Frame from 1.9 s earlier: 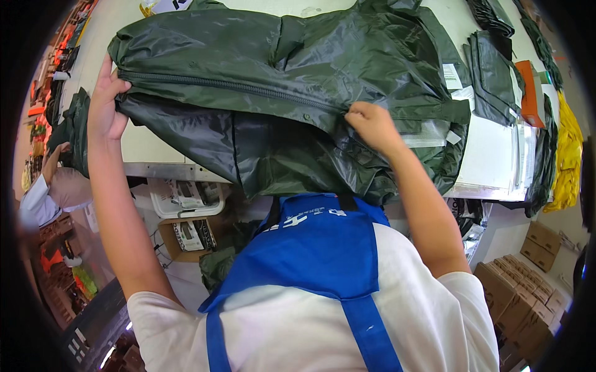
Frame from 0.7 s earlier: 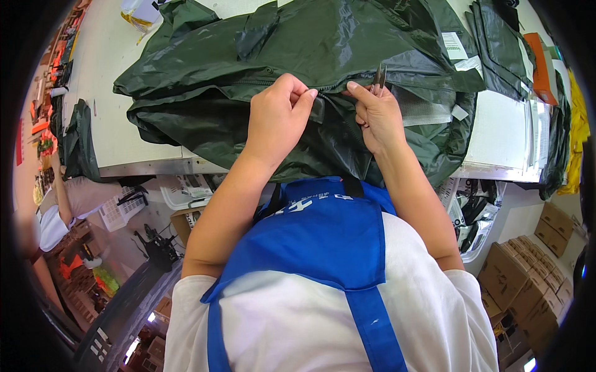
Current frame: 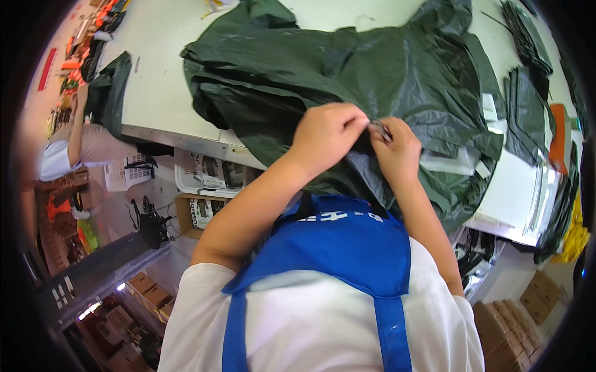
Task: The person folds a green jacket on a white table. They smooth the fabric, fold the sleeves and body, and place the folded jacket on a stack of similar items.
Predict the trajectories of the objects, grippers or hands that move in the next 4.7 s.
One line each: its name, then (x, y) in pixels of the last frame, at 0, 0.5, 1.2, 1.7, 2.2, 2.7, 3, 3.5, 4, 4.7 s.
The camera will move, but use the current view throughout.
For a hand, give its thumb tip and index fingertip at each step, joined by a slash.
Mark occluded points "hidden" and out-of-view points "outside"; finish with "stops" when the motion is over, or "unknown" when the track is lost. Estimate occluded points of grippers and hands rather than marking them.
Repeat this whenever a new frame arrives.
dark green rain jacket: (335, 98) (348, 108) (352, 112) (340, 104) (342, 107) (365, 123) (361, 124) (361, 120) (361, 115) (341, 97)
small metal thread snips: (382, 130) (409, 137) (477, 165) (449, 142) (450, 144) (501, 144) (396, 127) (392, 126) (421, 126) (307, 160)
left hand: (357, 114)/(353, 112) (220, 45)/(224, 42) (211, 59)/(192, 51) (382, 128)/(382, 123) (381, 128)/(376, 121) (326, 119)/(325, 115) (309, 117)/(308, 113) (311, 109)/(308, 104) (274, 121)/(270, 115) (271, 112)/(277, 116)
right hand: (374, 131)/(381, 127) (398, 134)/(405, 140) (469, 159)/(478, 159) (445, 150)/(449, 147) (446, 151)/(450, 151) (500, 141)/(504, 143) (392, 132)/(394, 127) (383, 133)/(392, 131) (413, 130)/(425, 130) (312, 157)/(295, 148)

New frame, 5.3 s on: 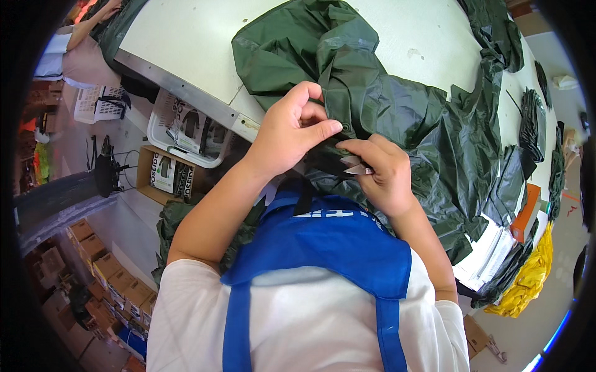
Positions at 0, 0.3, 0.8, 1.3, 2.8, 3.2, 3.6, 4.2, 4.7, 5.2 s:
dark green rain jacket: (391, 121) (394, 129) (388, 132) (381, 135) (362, 134) (370, 148) (392, 135) (398, 134) (396, 129) (402, 144)
small metal thread snips: (359, 167) (366, 163) (389, 186) (395, 136) (485, 204) hidden hidden hidden (497, 246) hidden
left hand: (336, 126)/(328, 104) (341, 144)/(335, 121) (346, 196)/(355, 174) (227, 72)/(212, 69) (134, 1)/outside (241, 93)/(247, 84) outside (277, 73)/(270, 63) outside (229, 97)/(228, 98)
right hand: (357, 167)/(347, 148) (362, 169)/(358, 157) (379, 192)/(382, 182) (386, 135)/(392, 132) (479, 198)/(492, 205) (483, 242)/(485, 249) (516, 228)/(515, 226) (411, 260)/(409, 255) (508, 249)/(508, 245) (474, 242)/(468, 240)

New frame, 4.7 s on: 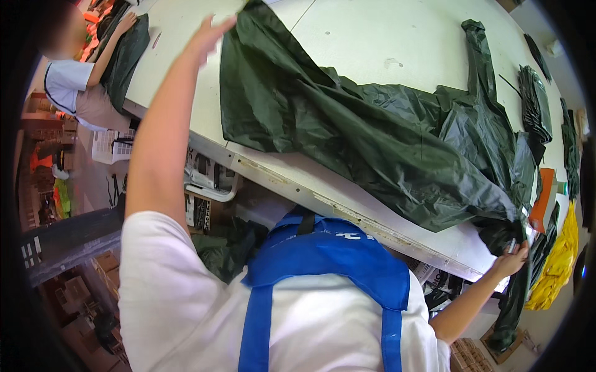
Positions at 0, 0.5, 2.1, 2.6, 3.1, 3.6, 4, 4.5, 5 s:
dark green rain jacket: (391, 144) (403, 157) (416, 92) (407, 113) (389, 135) (416, 124) (412, 148) stops
small metal thread snips: (512, 247) hidden hidden (544, 145) (533, 189) (513, 233) (494, 264) (535, 226) (516, 237)
left hand: (232, 23)/(209, 24) (227, 138)/(226, 139) unknown
right hand: (524, 249)/(524, 243) (488, 246)/(482, 245) unknown

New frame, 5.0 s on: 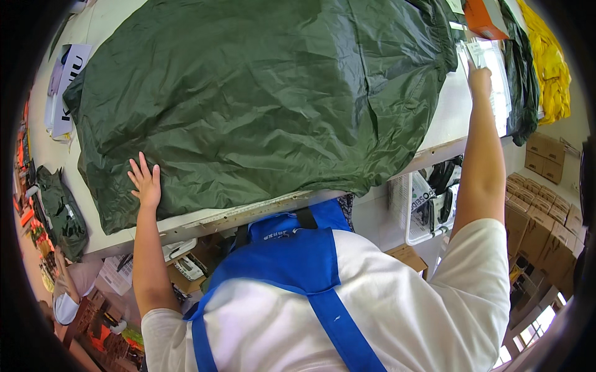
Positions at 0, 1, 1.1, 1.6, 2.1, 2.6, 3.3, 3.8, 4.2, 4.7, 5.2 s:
dark green rain jacket: (256, 98) (243, 98) (245, 96) (256, 91) (223, 126) (242, 94) (218, 117) (177, 140) (178, 144) (191, 132) (216, 113)
small metal thread snips: (470, 61) (461, 102) (461, 102) (461, 102) (461, 102) (461, 102) hidden hidden hidden hidden hidden
left hand: (156, 165)/(141, 153) (367, 218)/(380, 221) (368, 225)/(377, 226) (326, 195)/(336, 169) (345, 201)/(348, 175) (230, 162)/(248, 155) (170, 186)/(148, 188) (182, 231)/(170, 203) (168, 236)/(162, 222) (164, 222)/(160, 213) (133, 181)/(131, 182)
right hand: (462, 62)/(479, 66) (382, 218)/(386, 196) (383, 222)/(385, 204) (364, 270)/(366, 258) (261, 293)/(216, 222) (424, 92)/(423, 79) (294, 174)/(284, 138) (188, 182)/(182, 161) (203, 193)/(194, 172) (223, 224)/(186, 208) (296, 162)/(297, 129)

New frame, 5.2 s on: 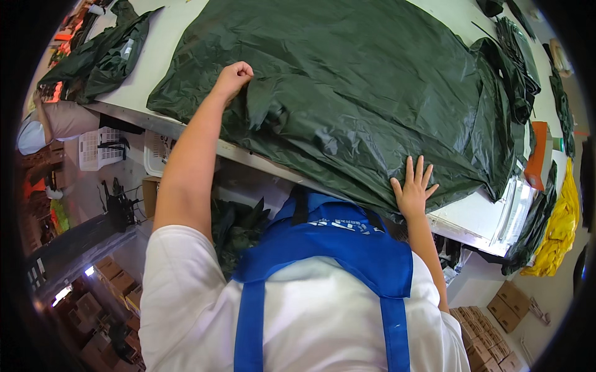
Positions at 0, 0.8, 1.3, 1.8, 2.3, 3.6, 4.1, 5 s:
dark green rain jacket: (340, 98) (336, 98) (329, 104) (319, 109) (364, 88) (323, 82) (271, 78) (283, 87)
left hand: (249, 75)/(248, 74) (258, 81)/(255, 74) (178, 124)/(158, 124) (144, 124)/(130, 112) (335, 96)/(345, 77) (173, 95)/(156, 89) (154, 103)/(160, 96) (225, 55)/(225, 39)
right hand: (393, 179)/(411, 159) (411, 171)/(425, 156) (413, 231)/(414, 212) (460, 220)/(464, 211) (463, 126)/(468, 125) (385, 170)/(395, 132) (426, 186)/(413, 159) (407, 200)/(395, 173)

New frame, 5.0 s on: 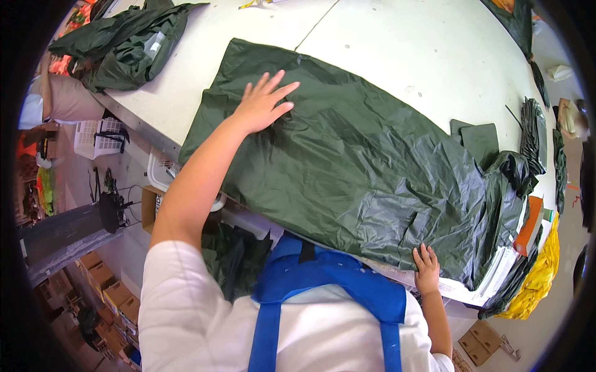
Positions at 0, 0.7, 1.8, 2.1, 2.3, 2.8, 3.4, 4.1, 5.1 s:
dark green rain jacket: (345, 163) (397, 203) (428, 210) (412, 207) (435, 215) (437, 209) (429, 216) (442, 233) (486, 249)
small metal thread snips: hidden (502, 266) (502, 266) (502, 266) (502, 266) hidden hidden hidden (485, 265)
left hand: (284, 103)/(285, 80) (445, 189)/(462, 170) (350, 135)/(355, 146) (450, 154)/(443, 142) (476, 179)/(469, 168) (440, 154)/(448, 131) (431, 208)/(436, 171) (447, 198)/(439, 191) (478, 218)/(492, 215)
right hand: (420, 271)/(416, 250) (500, 210)/(515, 203) (465, 252)/(486, 233) (477, 253)/(482, 246) (486, 250)/(489, 247) (463, 219)/(471, 204) (467, 198)/(451, 176) (481, 199)/(482, 205) (476, 269)/(477, 271)

